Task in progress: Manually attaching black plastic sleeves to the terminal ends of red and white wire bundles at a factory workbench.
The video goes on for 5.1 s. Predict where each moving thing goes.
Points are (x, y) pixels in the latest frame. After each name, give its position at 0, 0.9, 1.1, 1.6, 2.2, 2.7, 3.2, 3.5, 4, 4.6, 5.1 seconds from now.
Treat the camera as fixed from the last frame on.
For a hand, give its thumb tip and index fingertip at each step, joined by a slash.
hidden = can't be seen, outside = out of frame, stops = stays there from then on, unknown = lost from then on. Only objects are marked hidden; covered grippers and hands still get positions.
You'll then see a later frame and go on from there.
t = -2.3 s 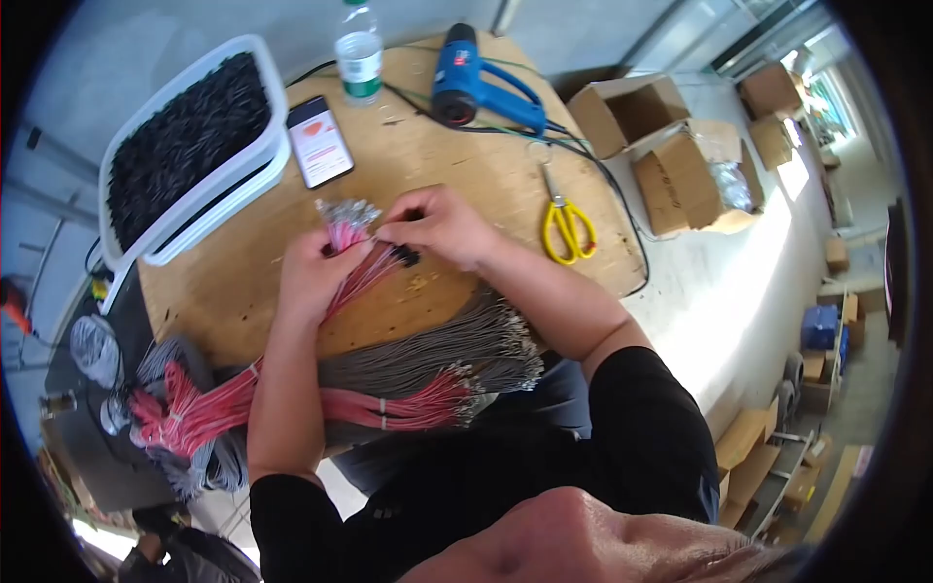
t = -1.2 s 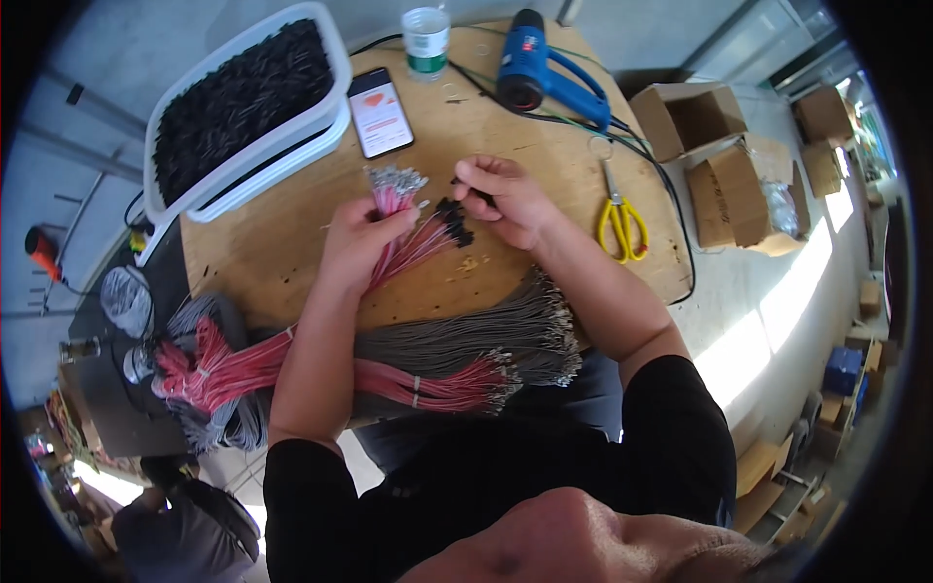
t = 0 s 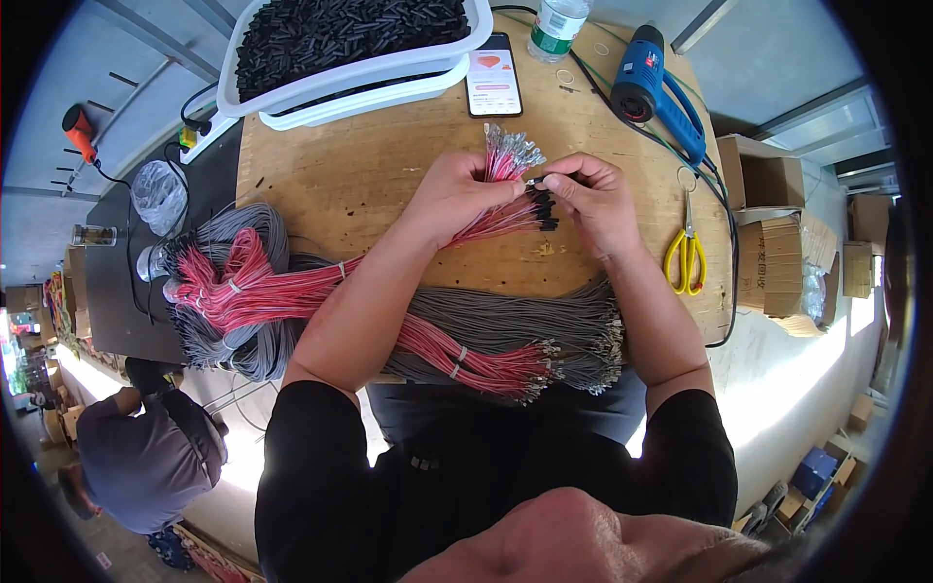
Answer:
left hand: (520, 189)/(517, 184) (519, 186)/(513, 186) (518, 188)/(512, 189) (520, 193)/(513, 193) (519, 193)/(514, 195) (522, 193)/(514, 187) (525, 204)/(519, 194) (526, 204)/(522, 194) (527, 207)/(525, 196) (521, 191)/(519, 187) (520, 185)/(517, 181)
right hand: (550, 178)/(547, 173) (551, 179)/(549, 171) (557, 171)/(553, 166) (558, 172)/(549, 176) (551, 176)/(544, 177) (563, 163)/(557, 158) (557, 169)/(549, 160) (555, 174)/(549, 168) (558, 171)/(552, 175) (546, 178)/(542, 183) (593, 150)/(576, 139)

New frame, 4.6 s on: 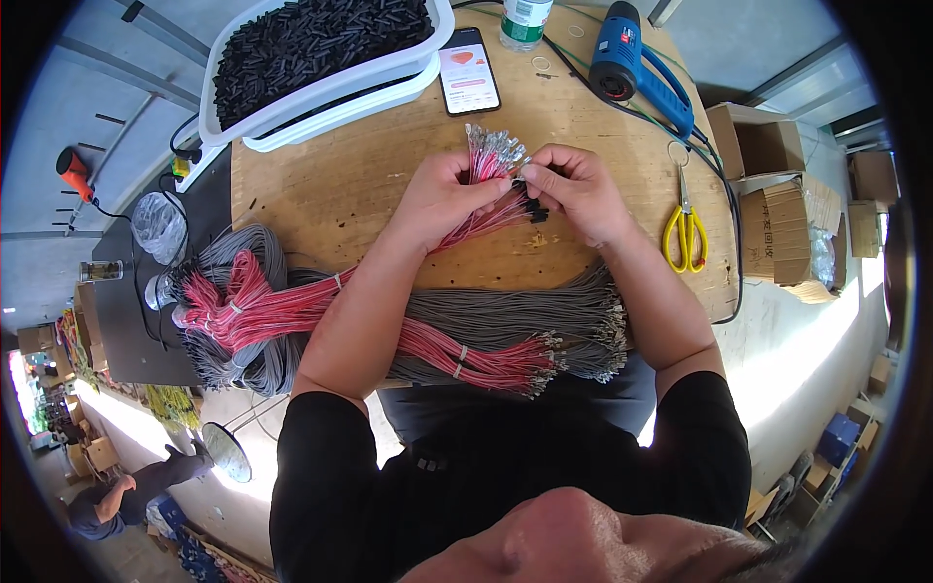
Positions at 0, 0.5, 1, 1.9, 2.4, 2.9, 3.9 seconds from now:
black plastic sleeve: hidden (565, 139) (547, 147) (564, 140) (531, 161) (524, 169) (524, 174)
right hand: (529, 169)/(526, 175) (577, 135)/(558, 126) (561, 143)/(544, 130) (573, 130)/(558, 131) (543, 157)/(531, 148) (534, 172)/(531, 161) (534, 169)/(532, 164)

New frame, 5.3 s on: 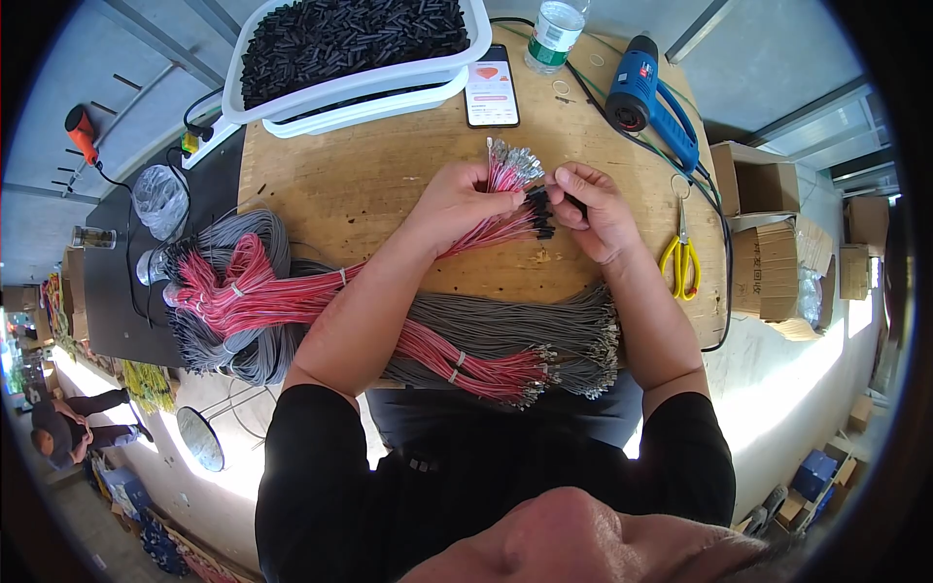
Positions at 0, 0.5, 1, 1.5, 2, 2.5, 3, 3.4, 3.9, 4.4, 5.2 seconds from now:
black plastic sleeve: hidden hidden hidden (569, 169) (558, 182) (539, 186) (536, 189) (534, 193) (530, 196) (541, 187) (540, 187)
right hand: (559, 177)/(553, 180) (555, 179)/(554, 182) (539, 191)/(537, 191) (577, 162)/(562, 153) (561, 174)/(551, 176) (548, 190)/(542, 175) (546, 190)/(542, 181) (545, 194)/(539, 184) (544, 197)/(536, 188) (561, 176)/(550, 171) (558, 177)/(544, 180)

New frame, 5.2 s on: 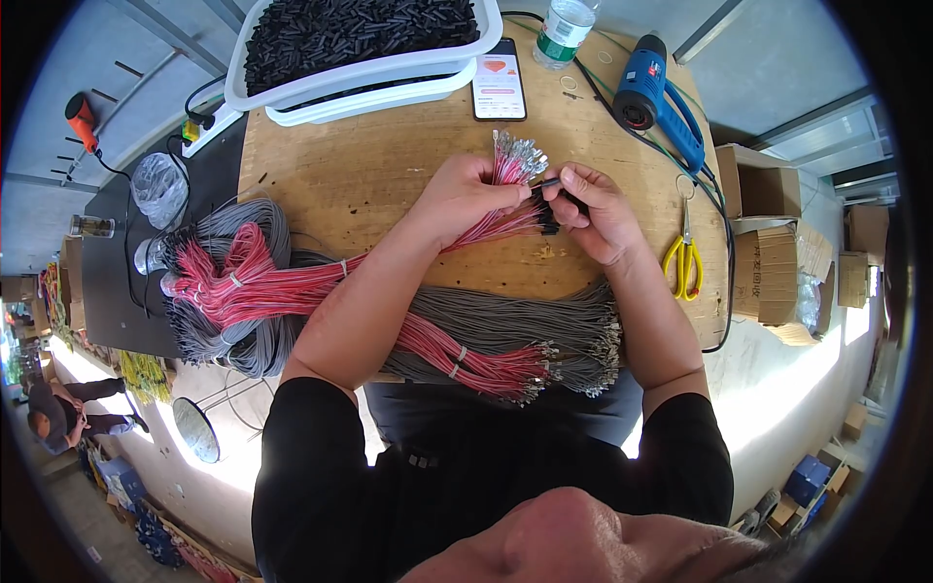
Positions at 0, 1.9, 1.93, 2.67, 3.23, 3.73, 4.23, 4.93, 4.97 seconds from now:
red and white wire bundle with metal terminals: (503, 204) (503, 209) (501, 209) (501, 208) (505, 208) (519, 191) (516, 182) (489, 194) (489, 194)
right hand: (565, 172)/(551, 175) (556, 176)/(544, 188) (557, 175)/(543, 188) (546, 191)/(544, 187) (545, 195)/(546, 197) (604, 160)/(594, 141) (595, 158)/(585, 145) (556, 178)/(552, 166) (547, 179)/(543, 166)

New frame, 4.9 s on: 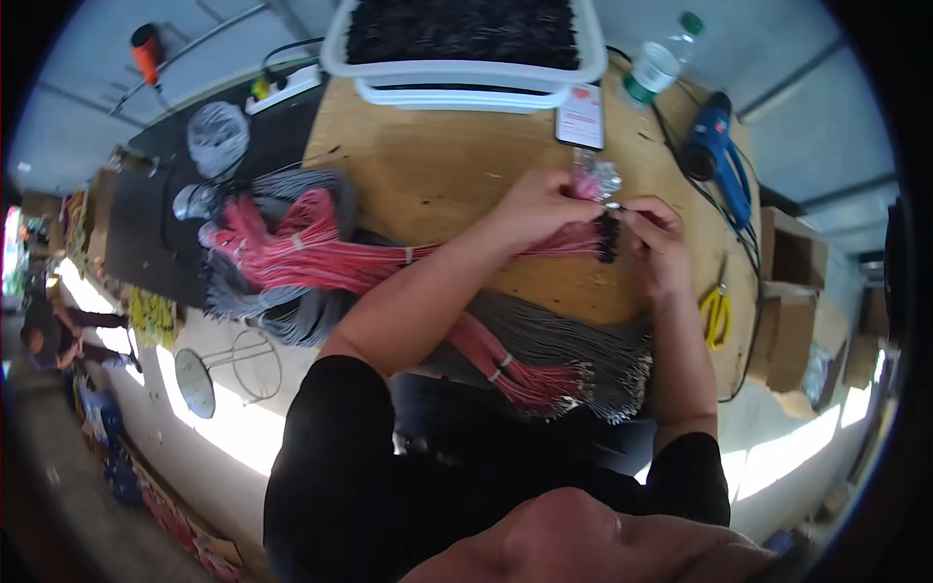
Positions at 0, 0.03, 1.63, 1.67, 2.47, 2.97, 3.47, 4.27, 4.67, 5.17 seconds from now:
right hand: (636, 218)/(635, 205) (628, 217)/(628, 204) (638, 221)/(638, 218) (640, 220)/(639, 218) (653, 213)/(647, 215) (648, 215)/(641, 220) (643, 219)/(640, 220) (655, 209)/(650, 211) (643, 217)/(640, 217) (640, 218)/(635, 216)

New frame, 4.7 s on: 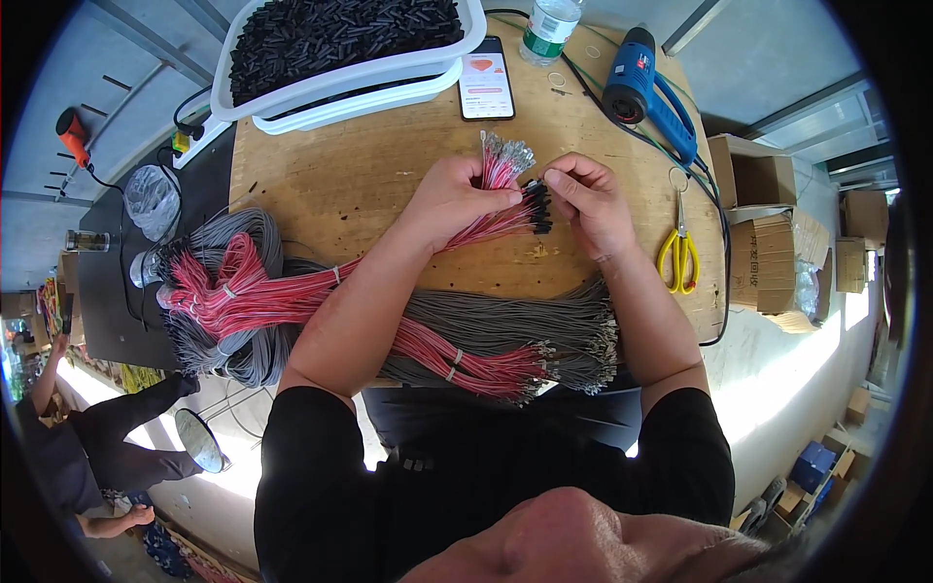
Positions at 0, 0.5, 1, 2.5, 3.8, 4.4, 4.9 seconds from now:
black plastic sleeve: hidden hidden hidden (549, 174) (538, 183) (531, 184) (539, 181)

